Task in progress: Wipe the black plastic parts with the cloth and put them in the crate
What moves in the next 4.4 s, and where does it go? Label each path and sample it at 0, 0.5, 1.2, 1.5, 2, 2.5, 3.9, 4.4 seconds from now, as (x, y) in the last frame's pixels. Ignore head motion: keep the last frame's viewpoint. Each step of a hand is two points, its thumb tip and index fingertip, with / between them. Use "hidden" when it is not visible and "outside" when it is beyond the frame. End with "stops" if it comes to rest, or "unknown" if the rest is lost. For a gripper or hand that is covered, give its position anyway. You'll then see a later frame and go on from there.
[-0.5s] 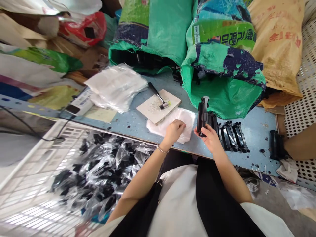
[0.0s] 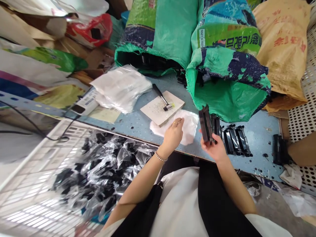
black plastic part: (206, 125) (195, 134) (205, 139) (198, 144) (169, 139) hidden hidden hidden
black plastic part: (216, 125) (216, 125) (216, 125) (216, 125) (216, 125) (209, 130) (195, 134) (199, 146)
clear plastic bag: (184, 126) (180, 131) (183, 130) (184, 131) (169, 137) hidden hidden hidden
left hand: (178, 129)/(184, 120) (181, 145)/(191, 138) (177, 138)/(184, 126) (181, 141)/(189, 127) (167, 164)/(173, 156) unknown
right hand: (208, 134)/(201, 134) (203, 138)/(194, 144) (212, 144)/(199, 148) (203, 144)/(194, 152) (196, 154)/(194, 142) (209, 142)/(216, 131) (200, 143)/(197, 142) (209, 150)/(198, 153)

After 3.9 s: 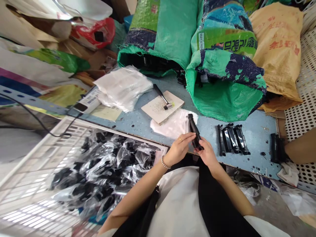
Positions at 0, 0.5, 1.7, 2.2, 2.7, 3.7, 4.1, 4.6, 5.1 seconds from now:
black plastic part: (194, 132) (198, 143) hidden hidden hidden hidden hidden hidden hidden
black plastic part: (223, 140) (223, 140) (213, 138) (206, 110) (200, 135) hidden hidden hidden hidden
black plastic part: (232, 139) (232, 139) (232, 139) (232, 139) (232, 139) (216, 131) (212, 134) (198, 138) (193, 132)
clear plastic bag: hidden hidden hidden hidden hidden hidden (185, 122) (185, 126) (192, 130)
left hand: (186, 144)/(196, 139) (177, 133)/(184, 118) (154, 137)/(154, 133) (185, 126)/(185, 129) (178, 127)/(185, 118) (115, 144)/(114, 139) (188, 128)/(188, 128) (181, 128)/(185, 127) (195, 155)/(205, 144)
right hand: (199, 140)/(196, 139) (207, 147)/(196, 150) (216, 146)/(221, 139) (207, 118)/(202, 119) (206, 138)/(198, 142) (216, 137)/(216, 128) (214, 142)/(214, 136) (203, 140)/(198, 142) (194, 147)/(193, 141)

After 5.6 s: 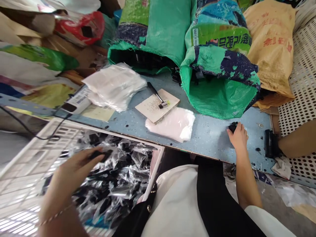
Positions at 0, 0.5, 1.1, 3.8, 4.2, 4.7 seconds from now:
black plastic part: (234, 128) (215, 130) (196, 138) hidden hidden hidden
black plastic part: hidden hidden hidden hidden (206, 105) (243, 141)
left hand: (105, 156)/(105, 152) (186, 127)/(186, 127) (177, 128)/(182, 127) (208, 91)/(205, 87) (201, 115)/(203, 107) (226, 133)/(223, 135)
right hand: (226, 131)/(228, 124) (217, 143)/(216, 135) (202, 144)/(195, 142) (215, 89)/(215, 87) (225, 106)/(225, 101) (233, 131)/(231, 128)

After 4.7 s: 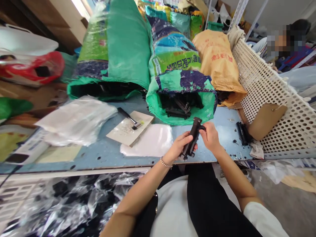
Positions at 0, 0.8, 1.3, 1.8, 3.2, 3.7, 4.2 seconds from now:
black plastic part: (192, 138) (198, 141) (192, 136) stops
black plastic part: hidden (187, 107) (187, 120) (188, 131) hidden hidden hidden
black plastic part: hidden hidden hidden hidden (181, 104) (184, 104) (185, 126)
left hand: (193, 135)/(195, 137) (198, 140)/(196, 134) (184, 118)/(190, 118) (188, 129)/(185, 121) unknown
right hand: (201, 131)/(200, 129) (187, 111)/(190, 107) (195, 137)/(189, 130) (195, 121)/(194, 128) (181, 136)/(183, 145) (189, 109)/(190, 108) (193, 123)/(191, 119)

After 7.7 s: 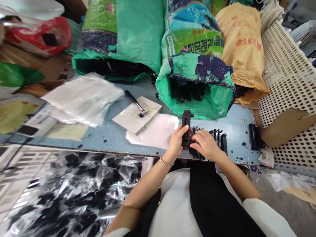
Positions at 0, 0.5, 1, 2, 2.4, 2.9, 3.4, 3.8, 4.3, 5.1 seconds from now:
black plastic part: (224, 143) (220, 144) (228, 136) stops
black plastic part: (186, 129) (179, 138) (189, 145) (184, 113) (182, 117) (179, 137) (123, 173) hidden hidden hidden
black plastic part: hidden hidden hidden (197, 134) (197, 134) (197, 134) (197, 134) (183, 147) (194, 137) (177, 141)
clear plastic bag: hidden hidden hidden (166, 130) (166, 128) (175, 132) (129, 167) hidden hidden hidden
left hand: (190, 126)/(191, 130) (186, 136)/(182, 131) (190, 133)/(196, 134) (167, 131)/(168, 134) (162, 135)/(169, 128) (170, 150)/(181, 138) (123, 181)/(128, 171) (88, 174)/(86, 173) (169, 132)/(171, 135) (161, 135)/(166, 128)
right hand: (192, 141)/(194, 142) (211, 141)/(212, 135) (209, 143)/(209, 130) (186, 122)/(181, 125) (186, 125)/(180, 129) (186, 139)/(179, 149) (183, 146)/(181, 136) (193, 149)/(184, 145) (188, 150)/(188, 142) (186, 144)/(182, 148)

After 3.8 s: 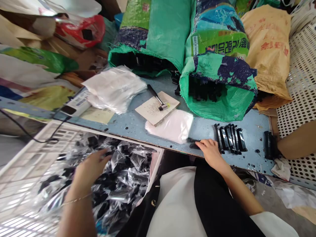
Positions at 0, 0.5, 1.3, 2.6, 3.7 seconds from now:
black plastic part: (197, 144) (209, 136) (192, 137) (84, 163) hidden
black plastic part: (220, 138) (220, 138) (220, 138) (220, 138) (195, 140)
clear plastic bag: hidden (182, 125) (182, 126) (85, 163) hidden
clear plastic bag: hidden hidden hidden (172, 127) (180, 126)
left hand: (111, 154)/(110, 154) (184, 128)/(185, 131) (176, 130)/(182, 124) (97, 157)/(94, 157) (174, 133)/(180, 130)
right hand: (205, 148)/(196, 143) (201, 147)/(201, 140) (199, 141)/(195, 145) (206, 138)/(205, 129) (200, 142)/(193, 145)

